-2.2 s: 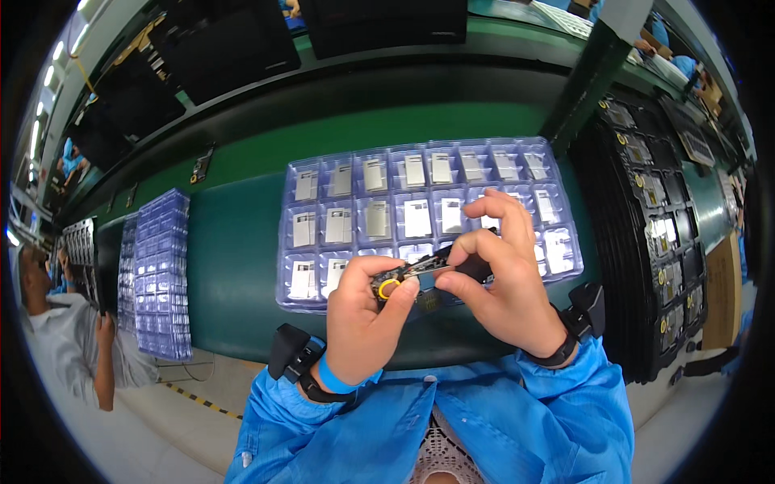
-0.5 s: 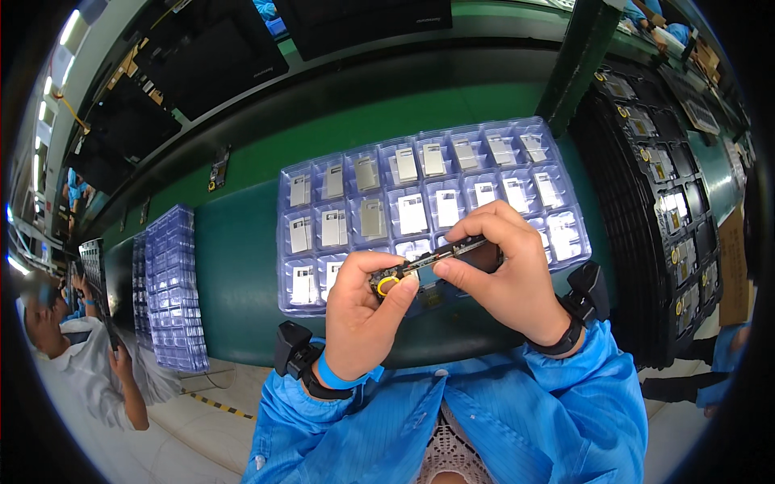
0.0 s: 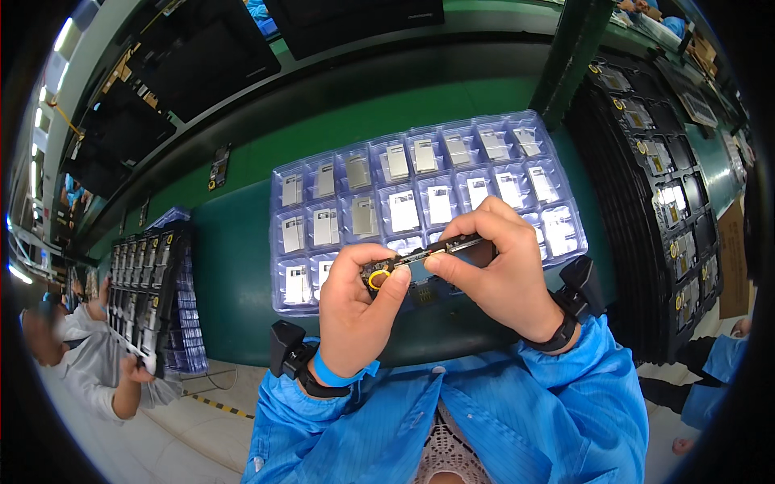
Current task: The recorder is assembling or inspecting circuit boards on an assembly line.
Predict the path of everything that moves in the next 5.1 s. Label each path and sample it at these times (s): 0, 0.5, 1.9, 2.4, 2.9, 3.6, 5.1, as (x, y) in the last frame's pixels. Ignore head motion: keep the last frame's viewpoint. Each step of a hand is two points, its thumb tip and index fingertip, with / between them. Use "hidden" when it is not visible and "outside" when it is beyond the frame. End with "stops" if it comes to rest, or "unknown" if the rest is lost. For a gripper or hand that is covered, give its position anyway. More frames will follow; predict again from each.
circuit board with yellow ring: (426, 265) (428, 263) (683, 225) hidden hidden (703, 236) (703, 236)
circuit board with yellow ring: (219, 167) (219, 167) (219, 167) (219, 167) (219, 167) (245, 123) (398, 274)
silver metal shield cover: hidden hidden hidden hidden hidden (507, 187) (425, 259)
left hand: (404, 276)/(389, 254) (405, 274)/(389, 250) (292, 283)/(286, 250) (256, 331)/(247, 311) (233, 161)/(227, 164) (230, 130)/(223, 130) (388, 287)/(380, 252)
right hand: (440, 262)/(451, 239) (447, 262)/(450, 221) (706, 217)/(707, 217) unknown

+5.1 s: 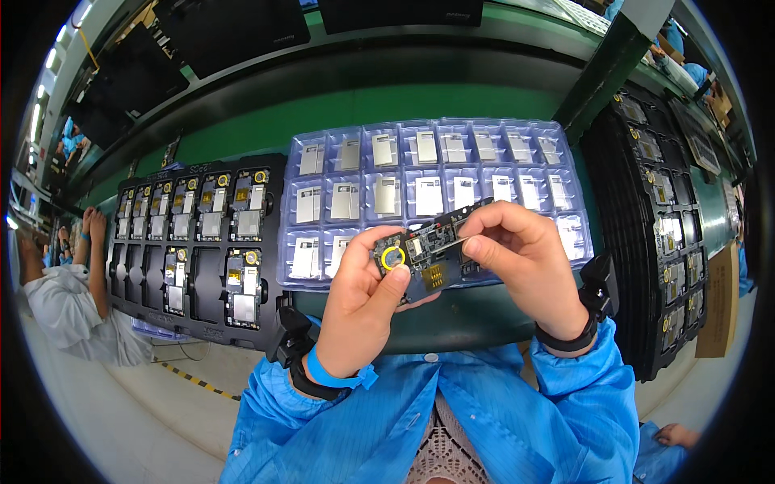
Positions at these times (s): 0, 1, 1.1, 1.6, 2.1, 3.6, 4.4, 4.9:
circuit board with yellow ring: (434, 250) (430, 256) (431, 256) (438, 262) (445, 263) (456, 261) (574, 268) (705, 229)
silver metal shield cover: (451, 243) (435, 248) (435, 250) (438, 253) (441, 256) (437, 263) (498, 267) (701, 224)
left hand: (409, 267)/(402, 231) (416, 268)/(410, 230) (419, 268)/(411, 232) (421, 273)/(413, 239) (424, 272)/(417, 240) (422, 270)/(406, 245) (377, 296)/(355, 230) (175, 218)/(185, 191)
right hand: (465, 246)/(460, 231) (455, 239)/(458, 230) (454, 239)/(458, 232) (459, 244)/(463, 237) (461, 246)/(464, 239) (457, 257)/(474, 232) (553, 271)/(550, 229) (724, 223)/(722, 218)

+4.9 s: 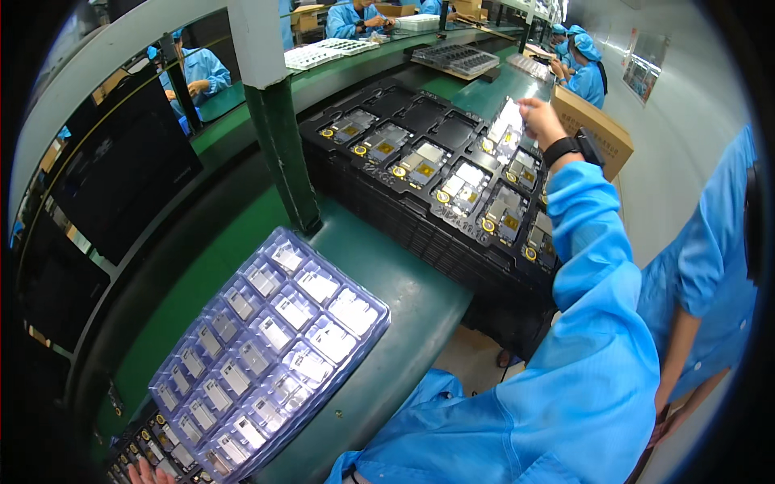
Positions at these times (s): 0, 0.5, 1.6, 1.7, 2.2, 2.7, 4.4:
circuit board with yellow ring: (504, 131) (482, 149) (458, 177) (453, 182) stops
circuit board with yellow ring: (115, 397) (115, 397) (115, 397) (115, 397) (115, 397) (105, 369) (276, 409)
silver metal shield cover: (498, 131) (479, 147) hidden hidden hidden hidden hidden
silver metal shield cover: hidden hidden hidden hidden hidden (217, 333) (261, 414)
right hand: (518, 105)/(514, 103) (489, 137)/(495, 133) (395, 295)/(384, 266) (333, 348)/(324, 328) (247, 330)/(238, 317) (226, 335)/(217, 318) (265, 403)/(257, 392)

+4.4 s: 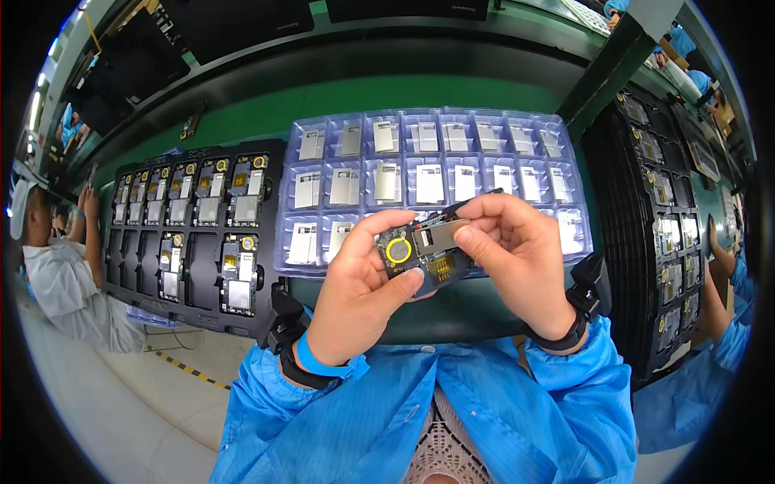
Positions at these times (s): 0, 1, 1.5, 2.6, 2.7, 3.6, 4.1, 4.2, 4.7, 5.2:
circuit board with yellow ring: (436, 246) (437, 241) (448, 237) (442, 247) (443, 242) (454, 232) (726, 182) (712, 168) (683, 204) (671, 196)
circuit board with yellow ring: (191, 123) (191, 123) (191, 123) (191, 123) (191, 123) (191, 123) (191, 123) (191, 123) (255, 92) (239, 76)
silver metal shield cover: (440, 237) (434, 238) (438, 244) (435, 246) (435, 241) (446, 215) (631, 201) (645, 200) (680, 198) (670, 191)
left hand: (423, 279)/(411, 215) (420, 254)/(411, 218) (420, 254)/(410, 227) (419, 252)/(406, 224) (421, 252)/(408, 222) (368, 248)/(346, 192) (220, 102)/(216, 101) (221, 119)/(212, 115) (239, 119)/(225, 116) (219, 89)/(216, 83)
right hand: (461, 231)/(462, 215) (456, 238)/(459, 226) (461, 243)/(473, 231) (459, 239)/(475, 214) (459, 240)/(474, 212) (523, 222)/(511, 191) unknown

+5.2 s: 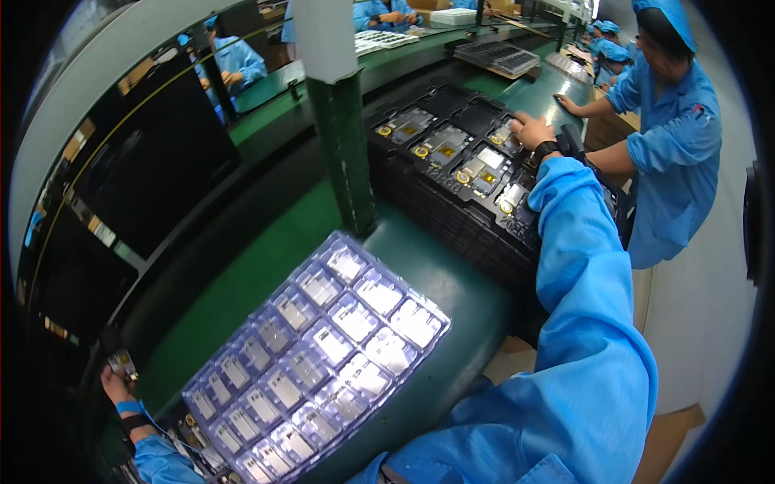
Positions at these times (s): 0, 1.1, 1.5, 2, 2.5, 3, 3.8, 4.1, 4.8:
circuit board with yellow ring: (507, 136) (504, 154) stops
circuit board with yellow ring: (122, 365) outside outside (250, 468) (308, 427) (311, 428) (313, 427) (314, 423) (306, 429)
silver metal shield cover: hidden (299, 433) (299, 437) (294, 423) (301, 416) (304, 431) stops
left hand: (118, 361)/(112, 356) outside/(194, 482) outside/(199, 465) (255, 469)/(235, 445) (291, 451)/(277, 427) (295, 449)/(280, 426) (301, 449)/(282, 424) (300, 448)/(282, 425) (303, 448)/(286, 438)
right hand: (511, 123)/(515, 116) (308, 431)/(288, 418) (313, 434)/(291, 424) (298, 426)/(285, 407) (315, 419)/(301, 407) (308, 424)/(301, 414) unknown

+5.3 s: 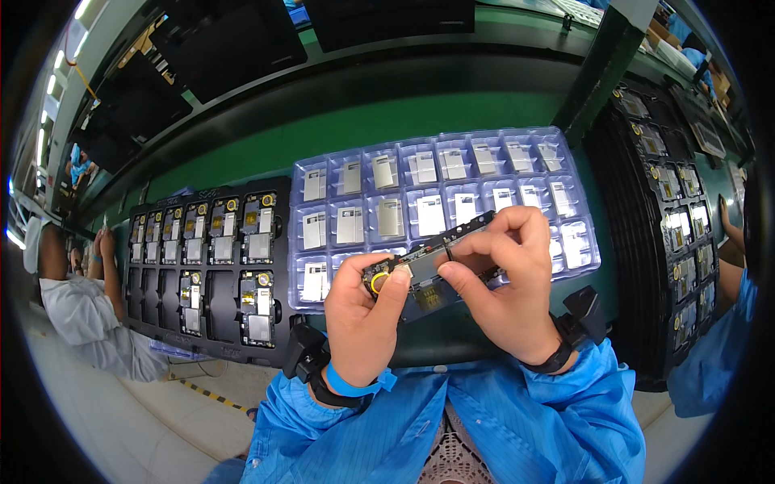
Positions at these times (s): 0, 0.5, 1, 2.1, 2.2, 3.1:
circuit board with yellow ring: (430, 269) (436, 276) (439, 271) (447, 273) (450, 273) (692, 146)
silver metal shield cover: (423, 269) (428, 275) (427, 273) (433, 261) (437, 262) (688, 141)
left hand: (402, 274)/(394, 258) (406, 281)/(394, 266) (415, 283)/(400, 261) (396, 256)/(410, 240) (401, 254)/(416, 242) (344, 247)/(343, 229)
right hand: (456, 270)/(468, 245) (447, 262)/(460, 236) (451, 265)/(465, 237) (506, 261)/(497, 226) (509, 263)/(499, 228) (711, 143)/(709, 143)

